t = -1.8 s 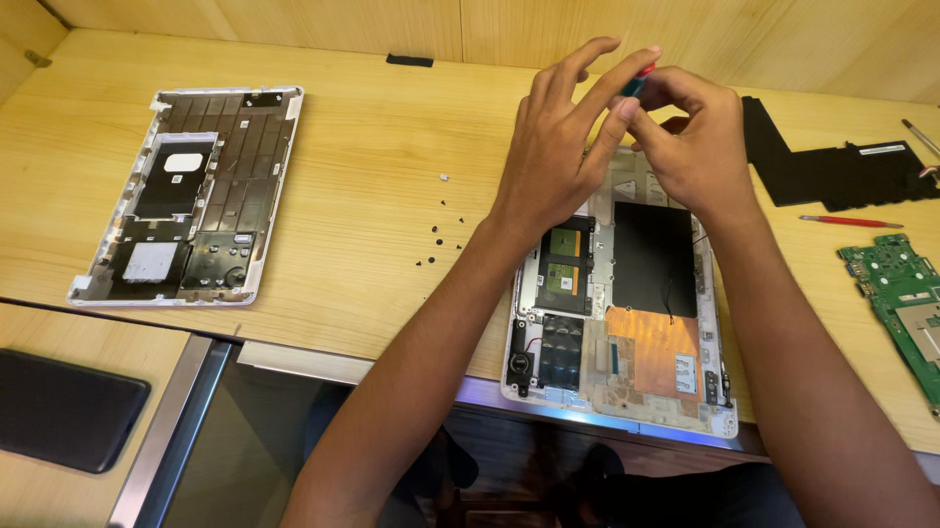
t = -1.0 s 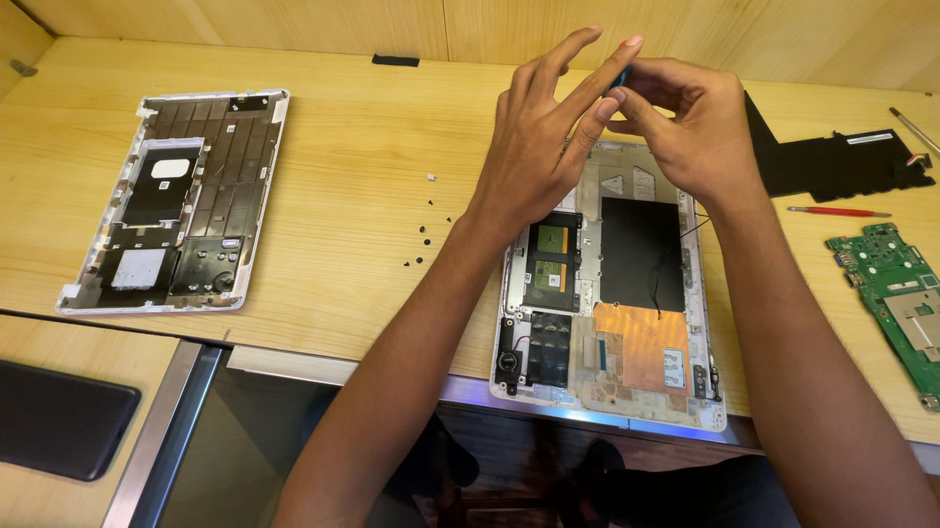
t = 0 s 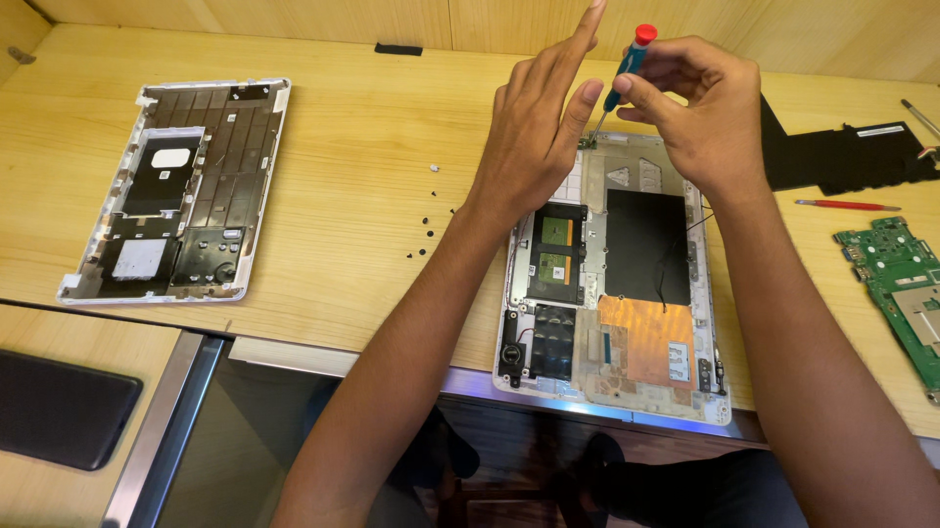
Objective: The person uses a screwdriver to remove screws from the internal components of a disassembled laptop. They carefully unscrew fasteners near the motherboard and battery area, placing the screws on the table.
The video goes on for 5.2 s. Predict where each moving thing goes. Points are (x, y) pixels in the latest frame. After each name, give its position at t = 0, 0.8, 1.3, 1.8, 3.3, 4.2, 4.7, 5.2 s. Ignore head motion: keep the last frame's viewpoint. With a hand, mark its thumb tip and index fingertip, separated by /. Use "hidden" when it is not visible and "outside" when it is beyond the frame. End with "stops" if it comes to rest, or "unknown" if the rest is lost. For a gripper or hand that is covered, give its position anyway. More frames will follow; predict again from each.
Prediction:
teal screwdriver with red cap: (620, 84) (624, 80) (628, 72) (633, 73) (658, 90) (652, 99) (670, 86) (670, 85)
left hand: (596, 86)/(595, 11) (595, 86)/(594, 13) (618, 99)/(638, 37) (617, 93)/(646, 45) (614, 94)/(616, 47) (571, 114)/(590, 101) (602, 141)/(596, 128) (591, 131)/(588, 129)
right hand: (613, 84)/(631, 58) (618, 81)/(635, 57) (613, 81)/(624, 57) (611, 84)/(634, 51) (631, 52)/(632, 47) (629, 57)/(633, 68) (661, 31)/(658, 54) (668, 29)/(668, 53)

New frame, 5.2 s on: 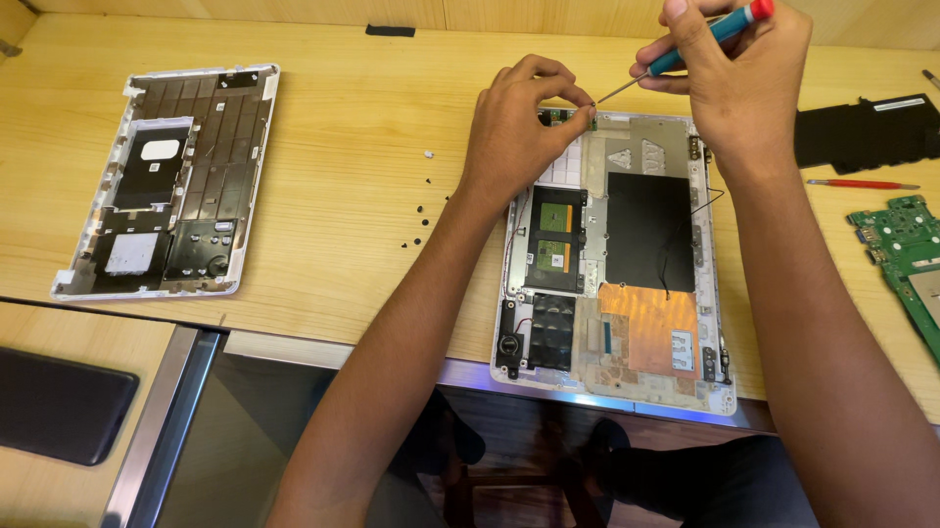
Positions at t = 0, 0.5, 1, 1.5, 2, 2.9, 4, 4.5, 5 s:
teal screwdriver with red cap: (673, 59) (671, 59) (668, 36) (662, 26) (655, 26) (656, 26) (624, 66) (621, 68) (638, 32)
left hand: (589, 111)/(587, 109) (594, 110)/(590, 107) (593, 94)/(593, 90) (594, 91)/(595, 82) (590, 92)/(593, 87) (586, 92)/(588, 90) (547, 91)/(571, 75) (548, 91)/(572, 77) (658, 40)/(666, 8)
right hand: outside/(670, 24) (666, 1)/(666, 20) outside/(687, 1) outside (666, 7)/outside outside/(695, 4) (633, 40)/(646, 33) (630, 42)/(639, 33) (618, 39)/(643, 28)

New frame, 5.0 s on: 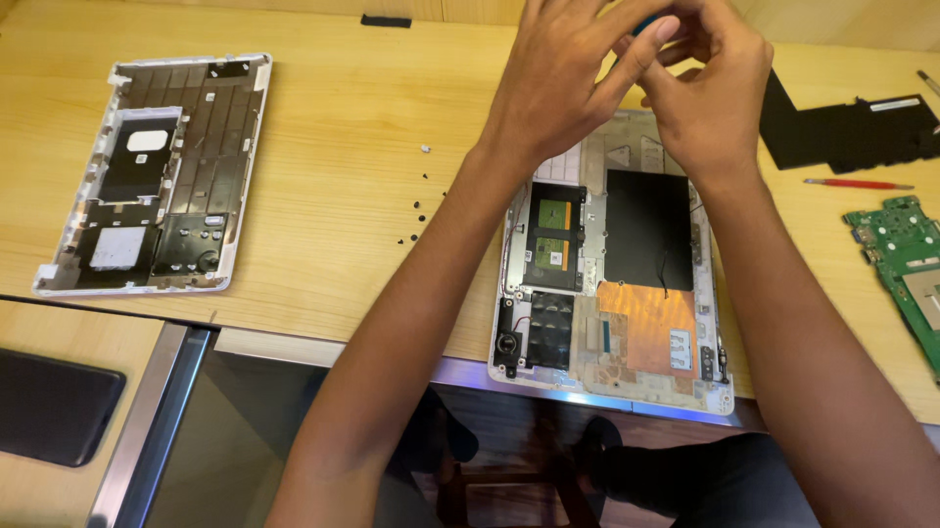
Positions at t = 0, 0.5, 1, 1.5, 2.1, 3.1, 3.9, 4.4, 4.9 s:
teal screwdriver with red cap: (643, 26) (637, 22) (649, 48) (622, 60) (642, 52) (620, 62) (619, 64) (612, 70) (627, 55)
left hand: (664, 35)/(672, 2) (639, 39)/outside (652, 41)/(677, 11) (621, 17)/(650, 1) (634, 28)/(646, 31) (622, 11)/outside (622, 17)/(609, 52) (604, 10)/(583, 64) (610, 13)/(640, 19)
right hand: (622, 33)/(648, 23) (625, 37)/(641, 31) (623, 42)/(629, 23) (634, 44)/(611, 19) (616, 52)/(648, 30) (605, 55)/(620, 43) (620, 35)/(613, 15) (614, 42)/(613, 19) (592, 46)/(636, 62)

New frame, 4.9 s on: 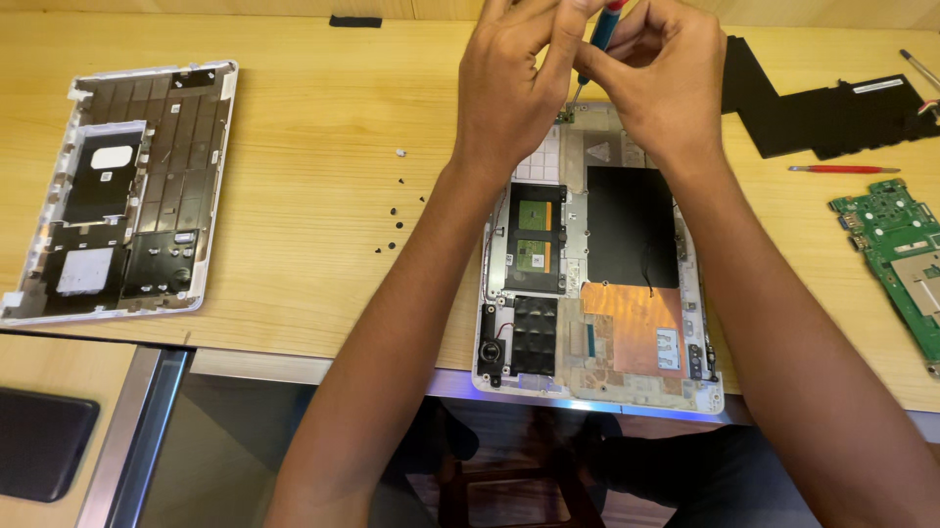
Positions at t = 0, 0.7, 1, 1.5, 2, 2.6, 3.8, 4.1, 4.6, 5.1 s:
teal screwdriver with red cap: (595, 47) (618, 47) (575, 63) (573, 68) (595, 46) (599, 28) (574, 58) outside (579, 38) (584, 35)
left hand: (572, 5)/(606, 9) (603, 16)/(614, 33) outside/(558, 50) (564, 6)/(588, 25) (572, 12)/(579, 67) outside (563, 2)/outside outside outside (513, 1)/outside
right hand: (560, 39)/(605, 54) (590, 37)/(608, 24) (575, 34)/(580, 7) (565, 49)/(590, 25) (567, 43)/(588, 41) (578, 37)/(574, 26) (583, 36)/(586, 17) outside (597, 49)/(615, 35) (603, 45)/(620, 29)

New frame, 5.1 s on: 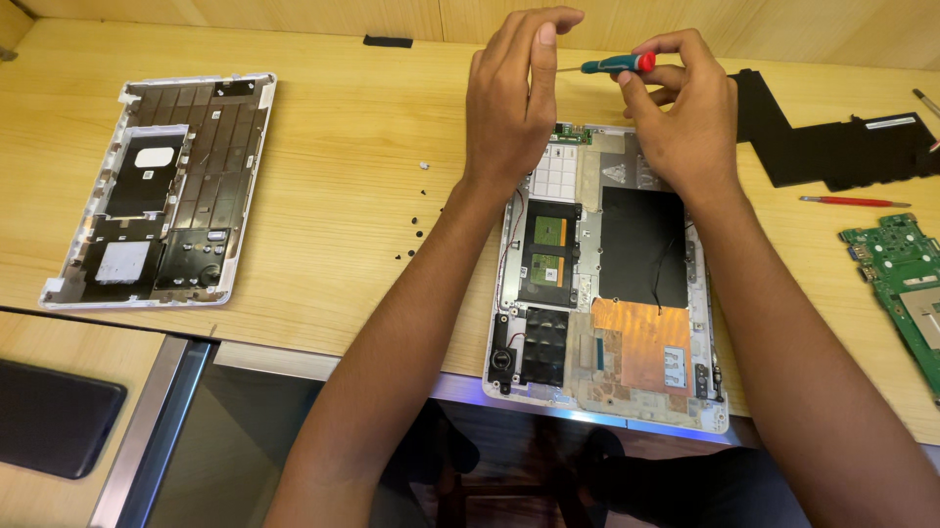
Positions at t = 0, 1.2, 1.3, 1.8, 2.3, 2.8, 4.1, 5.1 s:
teal screwdriver with red cap: (607, 65) (585, 76) (584, 78) (584, 79) (588, 80) (593, 78) (618, 48) (636, 40)
tiny black screw: (544, 91) (544, 91) (544, 91) (544, 91) (544, 91) (544, 91) hidden (561, 69)
left hand: (543, 33)/(581, 22) (500, 16)/(531, 27) (510, 17)/(540, 27) (508, 24)/(534, 31) (508, 27)/(528, 40) (507, 33)/(510, 67) (535, 84)/(535, 92) (553, 76)/(556, 74)
right hand: (624, 74)/(641, 60) (609, 75)/(626, 65) (605, 80)/(621, 68) (607, 81)/(623, 67) (612, 80)/(626, 68) (617, 78)/(630, 68) (647, 44)/(669, 37) (670, 28)/(684, 32)

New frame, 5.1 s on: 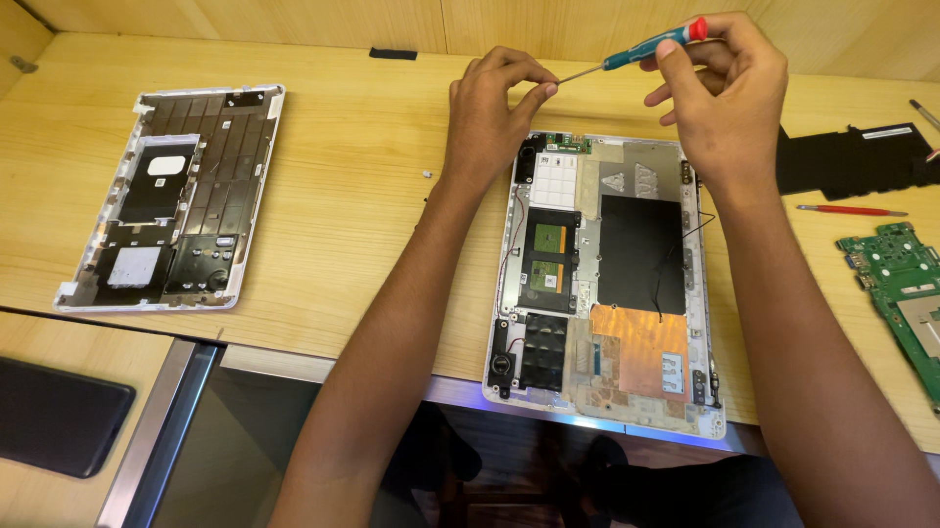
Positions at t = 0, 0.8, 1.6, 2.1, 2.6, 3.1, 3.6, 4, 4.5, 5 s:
teal screwdriver with red cap: (633, 54) (658, 48) (662, 41) (662, 40) (659, 43) (658, 49) (649, 61) stops
tiny black screw: (558, 84) (583, 94) (578, 75) (577, 74) (578, 69) (572, 79) (576, 99) hidden hidden hidden
left hand: (553, 88)/(556, 87) (578, 97)/(581, 92) (572, 77)/(578, 80) (571, 77)/(577, 80) (572, 75)/(576, 73) (568, 81)/(572, 72) (577, 104)/(575, 107) (571, 111)/(571, 111) stops
right hand: (666, 42)/(679, 47) (685, 27)/(695, 21) (684, 28)/(703, 20) (687, 24)/(706, 15) (683, 30)/(681, 14) (675, 33)/(671, 31) (660, 38)/(658, 45) (680, 25)/(684, 43) (670, 35)/(669, 44) (669, 35)/(669, 45)

